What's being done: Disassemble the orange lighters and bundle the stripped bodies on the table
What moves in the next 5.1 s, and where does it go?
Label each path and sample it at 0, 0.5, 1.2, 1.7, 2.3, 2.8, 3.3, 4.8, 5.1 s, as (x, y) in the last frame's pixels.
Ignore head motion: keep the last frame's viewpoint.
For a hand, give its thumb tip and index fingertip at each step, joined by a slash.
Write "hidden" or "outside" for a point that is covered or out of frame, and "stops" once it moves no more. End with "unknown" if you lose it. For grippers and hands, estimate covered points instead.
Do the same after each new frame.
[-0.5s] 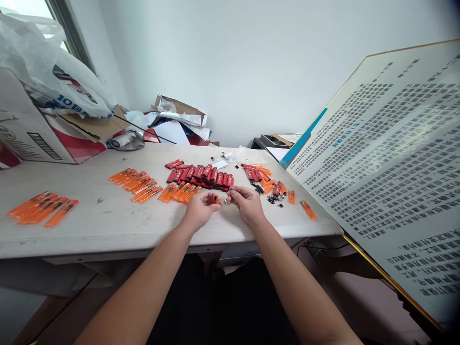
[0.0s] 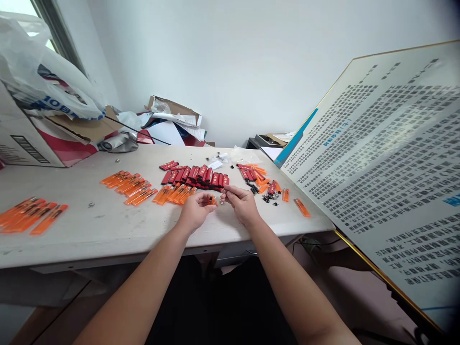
right hand: (226, 192)/(224, 187) (224, 193)/(224, 189) (216, 202)/(218, 198) (216, 203)/(218, 200) (218, 201)/(217, 198) (218, 201)/(218, 202) (218, 200)/(218, 202) (219, 199)/(219, 204) (216, 200)/(217, 206)

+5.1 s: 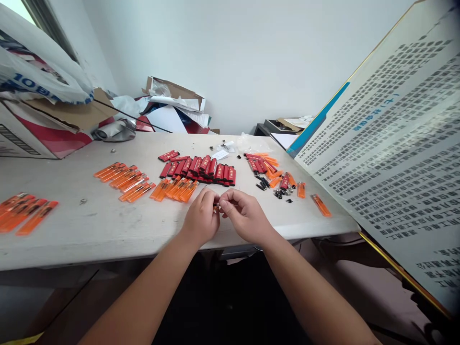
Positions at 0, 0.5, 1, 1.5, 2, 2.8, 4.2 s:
left hand: (217, 204)/(219, 206) (219, 202)/(218, 205) (220, 203)/(218, 205) (220, 209)/(219, 201) (220, 213)/(218, 202) (213, 226)/(213, 206) (226, 209)/(218, 204)
right hand: (220, 201)/(220, 207) (220, 203)/(221, 208) (217, 201)/(220, 208) (213, 205)/(220, 209) (219, 203)/(216, 206) (220, 211)/(205, 203) (233, 192)/(230, 188)

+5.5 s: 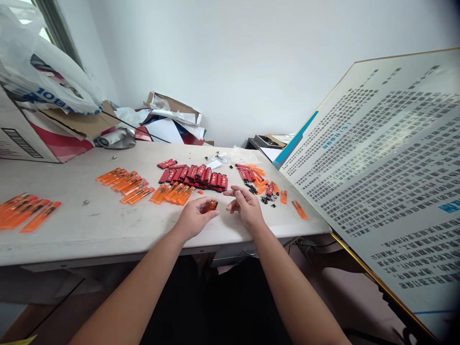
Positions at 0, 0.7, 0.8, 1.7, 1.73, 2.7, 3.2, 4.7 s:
translucent orange lighter body: (211, 205) (212, 208) (212, 208) (193, 197) (194, 198) (206, 203) stops
small orange lighter button: (201, 192) (201, 192) (201, 192) hidden hidden (214, 194) stops
left hand: (219, 212)/(218, 201) (220, 214)/(219, 202) (220, 214)/(220, 203) (201, 195)/(200, 189) (202, 195)/(200, 190) (213, 205)/(216, 197) stops
right hand: (236, 190)/(232, 188) (231, 194)/(229, 194) (225, 196)/(224, 197) (203, 196)/(203, 198) (203, 195)/(204, 198) (216, 197)/(215, 193) (216, 196)/(216, 192) (214, 199)/(213, 194)

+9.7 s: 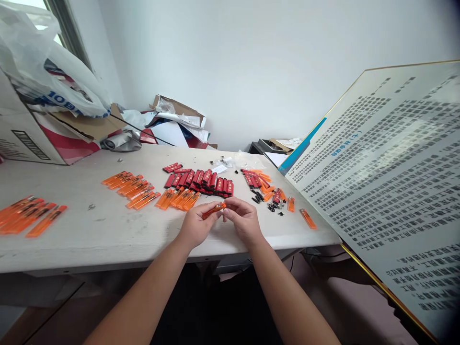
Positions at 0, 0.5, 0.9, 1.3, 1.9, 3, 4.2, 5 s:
small metal lighter hood: hidden (227, 209) (224, 212) (228, 210) (238, 205) (241, 202) (228, 202) (224, 208)
left hand: (223, 211)/(226, 203) (220, 207)/(218, 200) (220, 209)/(216, 201) (222, 211)/(219, 205) (224, 214)/(220, 204) (221, 209)/(215, 201) (223, 215)/(224, 200) (222, 217)/(224, 201)
right hand: (223, 212)/(224, 203) (232, 208)/(232, 202) (223, 212)/(223, 209) (227, 208)/(225, 207) (240, 199)/(235, 197) (243, 202)/(241, 196) (228, 205)/(227, 201) (223, 208)/(222, 207)

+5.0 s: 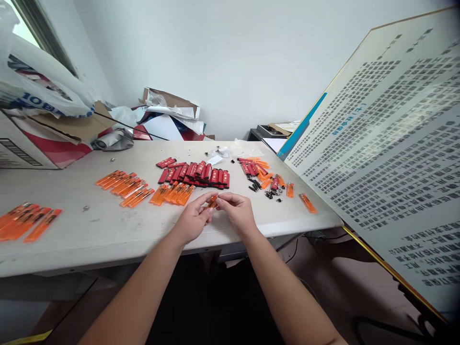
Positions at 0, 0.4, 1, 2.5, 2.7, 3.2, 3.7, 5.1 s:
translucent orange lighter body: (211, 203) (213, 203) (212, 203) (210, 204) (215, 195) (246, 191) (226, 203) (240, 194)
left hand: (216, 208)/(218, 193) (217, 208)/(218, 192) (217, 205)/(215, 192) (211, 193)/(213, 194) (223, 204)/(218, 191) (225, 200)/(226, 198) (226, 196)/(225, 197) (216, 195)/(214, 197)
right hand: (216, 200)/(216, 198) (218, 198)/(217, 195) (216, 199)/(215, 203) (235, 189)/(231, 194) (221, 196)/(219, 197) (247, 187)/(244, 189) (226, 199)/(223, 199) (245, 178)/(235, 189)

